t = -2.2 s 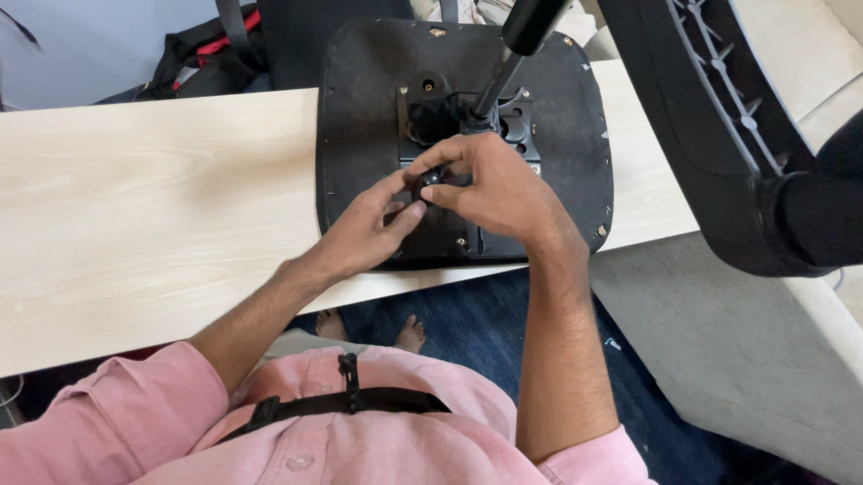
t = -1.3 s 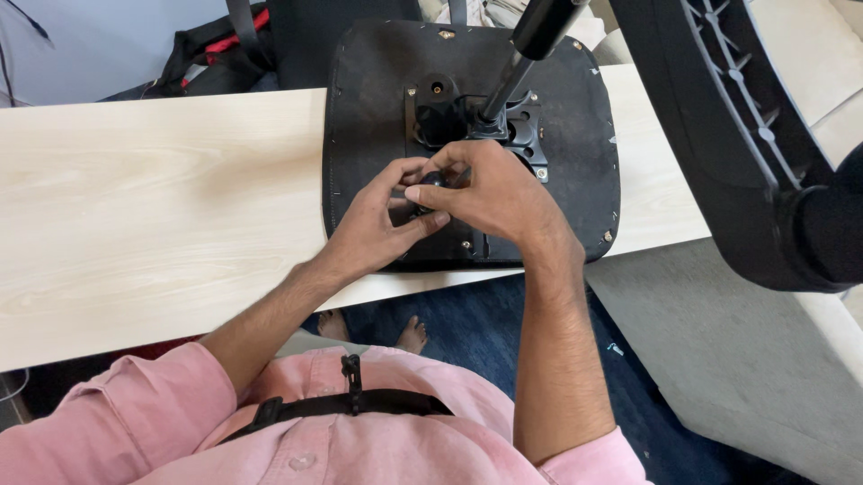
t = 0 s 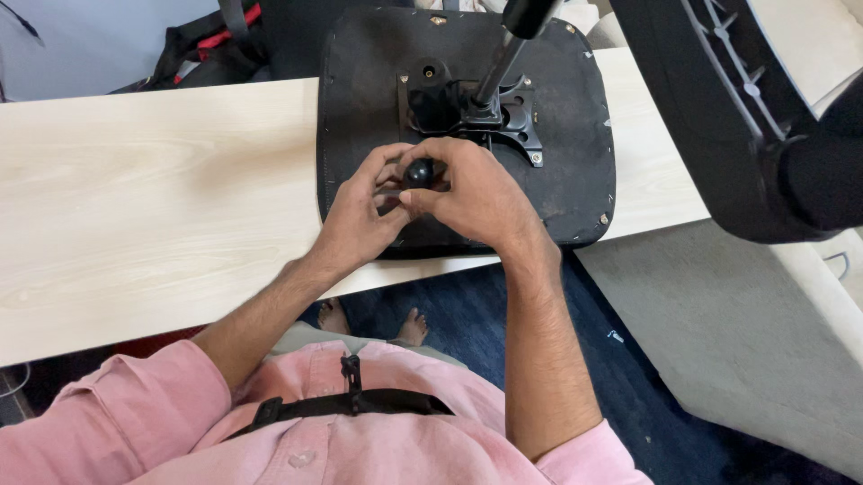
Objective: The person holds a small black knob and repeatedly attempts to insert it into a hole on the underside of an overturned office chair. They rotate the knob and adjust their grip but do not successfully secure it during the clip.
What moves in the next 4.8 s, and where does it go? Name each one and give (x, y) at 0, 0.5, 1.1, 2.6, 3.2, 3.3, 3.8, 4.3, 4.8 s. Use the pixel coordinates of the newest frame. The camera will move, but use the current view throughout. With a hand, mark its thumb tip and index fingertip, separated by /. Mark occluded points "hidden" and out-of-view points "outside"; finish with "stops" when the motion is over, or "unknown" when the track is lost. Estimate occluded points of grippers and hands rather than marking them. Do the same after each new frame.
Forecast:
black knob-handled screwdriver: (419, 172) (419, 169) (429, 145) (406, 125) (409, 124) (403, 160) (404, 152) (406, 143) (407, 133)
black wheeled chair base: (735, 81) (735, 81) (735, 81) (735, 81) (735, 81) (735, 81) outside outside outside
left hand: (422, 206)/(412, 153) (424, 197)/(415, 143) (434, 174)/(417, 138) (419, 152)/(402, 131) (422, 153)/(410, 132) (426, 165)/(411, 147) (424, 173)/(410, 155) (425, 171)/(411, 148) (419, 159)/(409, 137)
right hand: (402, 200)/(406, 170) (407, 196)/(403, 163) (420, 168)/(419, 135) (409, 152)/(392, 112) (402, 134)/(376, 87) (375, 100)/(364, 6) (362, 52)/outside (371, 125)/(359, 72) (400, 147)/(392, 115)

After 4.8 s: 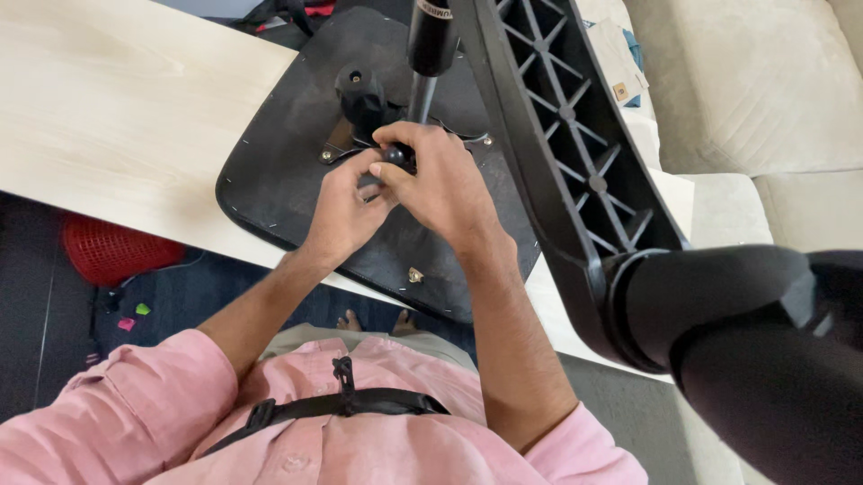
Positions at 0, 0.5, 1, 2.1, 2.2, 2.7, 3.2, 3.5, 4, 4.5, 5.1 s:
black knob-handled screwdriver: (395, 156) (380, 154) (376, 158) (372, 158) (369, 161) (356, 173) (346, 174) (354, 171) (351, 172) (359, 170) (358, 177)
left hand: (403, 184)/(401, 161) (388, 186)/(379, 162) (385, 183)/(382, 157) (383, 199)/(386, 169) (379, 200)/(382, 170) (369, 205)/(370, 174) (357, 207)/(358, 171) (360, 213)/(360, 181) (359, 205)/(360, 172) (361, 209)/(358, 175) (358, 207)/(358, 180)
right hand: (377, 167)/(382, 134) (355, 170)/(375, 147) (360, 174)/(359, 139) (351, 172)/(361, 142) (349, 175)/(356, 144) (328, 189)/(340, 161) (329, 194)/(323, 157) (335, 195)/(342, 163) (339, 192)/(330, 160) (351, 194)/(341, 154) (336, 203)/(347, 164)

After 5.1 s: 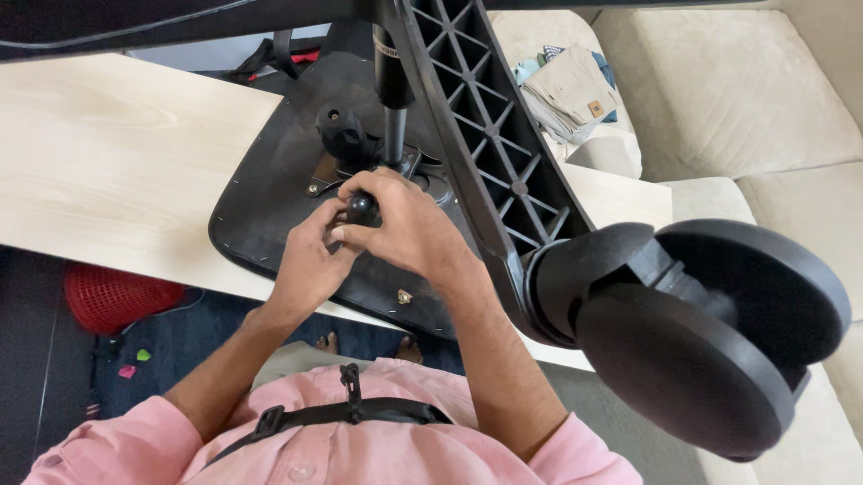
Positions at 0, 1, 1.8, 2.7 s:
black knob-handled screwdriver: (360, 207) (414, 175) (423, 181) (415, 224)
left hand: (362, 236)/(359, 209) (420, 223)/(418, 190) (429, 253)/(409, 198) (427, 254)/(415, 198)
right hand: (342, 236)/(349, 196) (391, 184)/(405, 167) (403, 192)/(415, 171) (412, 199)/(411, 182)

